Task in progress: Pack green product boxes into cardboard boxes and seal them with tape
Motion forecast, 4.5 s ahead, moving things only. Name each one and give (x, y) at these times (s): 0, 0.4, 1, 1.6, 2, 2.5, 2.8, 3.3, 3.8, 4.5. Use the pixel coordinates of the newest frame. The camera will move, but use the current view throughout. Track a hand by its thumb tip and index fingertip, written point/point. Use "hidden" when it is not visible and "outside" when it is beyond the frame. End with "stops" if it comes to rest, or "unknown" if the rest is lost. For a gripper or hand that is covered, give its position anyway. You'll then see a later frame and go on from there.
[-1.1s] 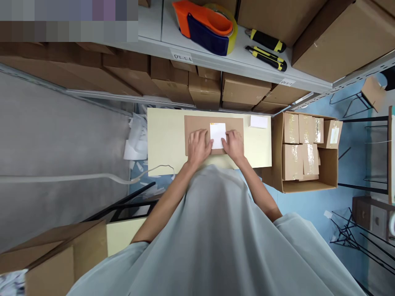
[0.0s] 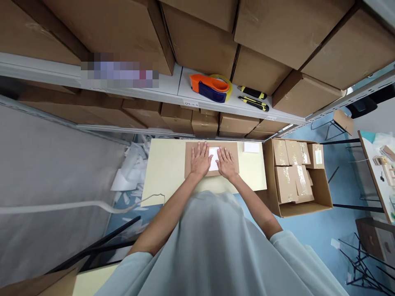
brown cardboard box: (212, 159) (212, 159) (212, 159) (212, 159) (210, 161) (190, 162) (188, 159) stops
orange and blue tape dispenser: (211, 87) (211, 87) (211, 87) (211, 87) (211, 87) (211, 87) (211, 87) (205, 85) (212, 132) (207, 167)
white shipping label: (214, 159) (214, 159) (214, 159) (214, 159) (214, 159) (195, 161) stops
left hand: (211, 155)/(208, 144) (212, 175)/(215, 163) (213, 171)/(212, 157) (194, 167)/(185, 155) (189, 171)/(187, 164) (169, 170)/(161, 160) (181, 116)/(163, 94) (186, 108)/(184, 93) (197, 152)/(200, 146) (198, 180)/(201, 175)
right hand: (216, 161)/(217, 150) (217, 164)/(217, 154) (216, 170)/(216, 159) (227, 167)/(230, 158) (236, 172)/(234, 166) (219, 169)/(220, 163) (220, 115)/(227, 104) (205, 95)/(208, 87) (206, 137)/(208, 134) (201, 172)/(203, 172)

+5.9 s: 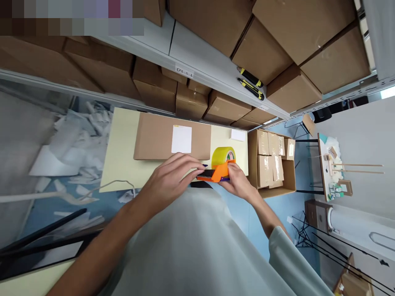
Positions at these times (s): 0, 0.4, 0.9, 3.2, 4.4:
brown cardboard box: (173, 138) (173, 138) (173, 138) (179, 144) (191, 155)
orange and blue tape dispenser: (217, 167) (221, 173) (235, 161) (222, 166) (224, 154)
white shipping label: (181, 140) (181, 140) (181, 140) (183, 145) (192, 155)
left hand: (200, 168)/(203, 172) (213, 170)/(210, 173) (177, 174)/(175, 175) (193, 163)/(172, 155) (216, 171)/(217, 167)
right hand: (213, 181)/(216, 175) (224, 185)/(227, 179) (236, 168)/(239, 164) (221, 173)/(224, 169) (228, 158)/(227, 157)

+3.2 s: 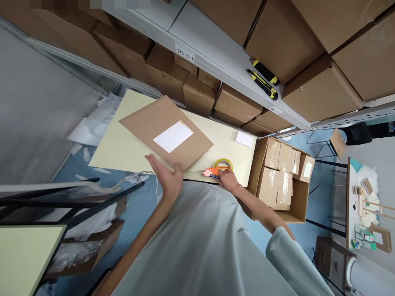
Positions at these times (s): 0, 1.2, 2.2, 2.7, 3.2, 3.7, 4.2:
brown cardboard box: (167, 134) (177, 149) (165, 152) (165, 156) (182, 140) (173, 130) (179, 133)
orange and blue tape dispenser: (218, 170) (225, 157) (210, 179) (224, 165) (235, 151) (224, 155) (212, 168)
white shipping label: (173, 136) (179, 150) (165, 154) (168, 158) (185, 141) (179, 132) (183, 133)
left hand: (182, 160)/(160, 145) (204, 175)/(208, 170) (208, 143)/(207, 132) (210, 149)/(213, 139) (211, 165)/(217, 167) (219, 142)/(217, 130) (209, 158)/(214, 152)
right hand: (214, 178)/(219, 174) (227, 163)/(227, 161) (214, 180)/(211, 181) (222, 174)/(224, 170) (232, 159)/(236, 154) (217, 163)/(222, 160) (210, 177)/(214, 171)

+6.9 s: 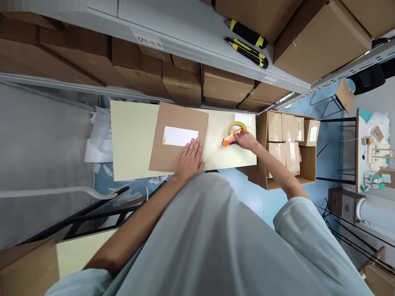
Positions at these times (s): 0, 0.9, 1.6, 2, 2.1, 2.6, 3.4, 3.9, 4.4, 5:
brown cardboard box: (179, 138) (174, 140) (170, 141) (170, 141) (170, 141) (170, 141) (175, 140) (178, 140) stops
orange and blue tape dispenser: (234, 134) (221, 139) (213, 47) (179, 9) (176, 9) (182, 15) stops
white shipping label: (180, 136) (176, 138) (166, 137) (166, 137) (166, 137) (166, 137) (181, 137) (189, 137) stops
left hand: (201, 161)/(202, 142) (199, 161)/(198, 141) (213, 93)/(212, 58) (190, 66)/(182, 26) (182, 74)/(174, 38) (148, 138)/(131, 126) unknown
right hand: (234, 142)/(235, 137) (216, 143)/(223, 140) (215, 67)/(215, 57) (192, 26)/(192, 19) (191, 28)/(190, 20) (220, 109)/(222, 96) (210, 155)/(211, 149) (215, 151)/(212, 152) (219, 152)/(216, 145) (212, 153)/(209, 153)

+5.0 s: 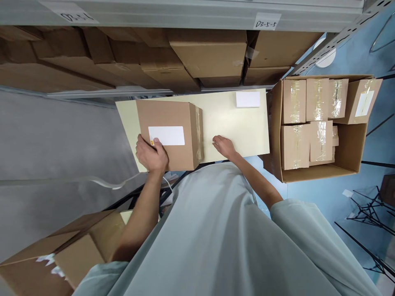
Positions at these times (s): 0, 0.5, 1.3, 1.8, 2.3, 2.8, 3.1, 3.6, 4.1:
brown cardboard box: (170, 136) (170, 136) (168, 136) (177, 133) (182, 123) (184, 128) (188, 128) (188, 128) (235, 154)
white shipping label: (167, 136) (166, 136) (163, 137) (161, 137) (145, 157) hidden hidden hidden hidden
left hand: (156, 140)/(139, 134) (156, 140)/(139, 134) (157, 139)/(142, 133) (162, 138)/(155, 134) unknown
right hand: (214, 143)/(212, 143) (210, 134)/(209, 136) (195, 134)/(197, 129) (191, 129)/(202, 120) (180, 143)/(174, 123) (179, 141)/(181, 123) (190, 138)/(209, 123) (205, 136)/(217, 132) (267, 200)/(280, 179)

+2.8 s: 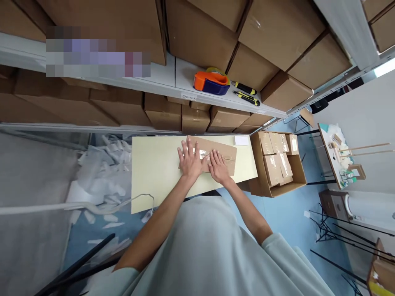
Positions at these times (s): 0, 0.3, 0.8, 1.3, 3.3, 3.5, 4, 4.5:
brown cardboard box: (208, 156) (209, 156) (208, 157) (246, 169) hidden (297, 167) (297, 167) hidden
left hand: (207, 155)/(198, 142) (200, 152)/(185, 141) (194, 151)/(191, 150) (246, 163)/(242, 155) (287, 160)/(286, 157) (279, 157)/(276, 154) (245, 206)/(243, 204) outside
right hand: (210, 163)/(210, 152) (220, 159)/(229, 151) (230, 158)/(232, 157) (279, 183)/(278, 176) unknown

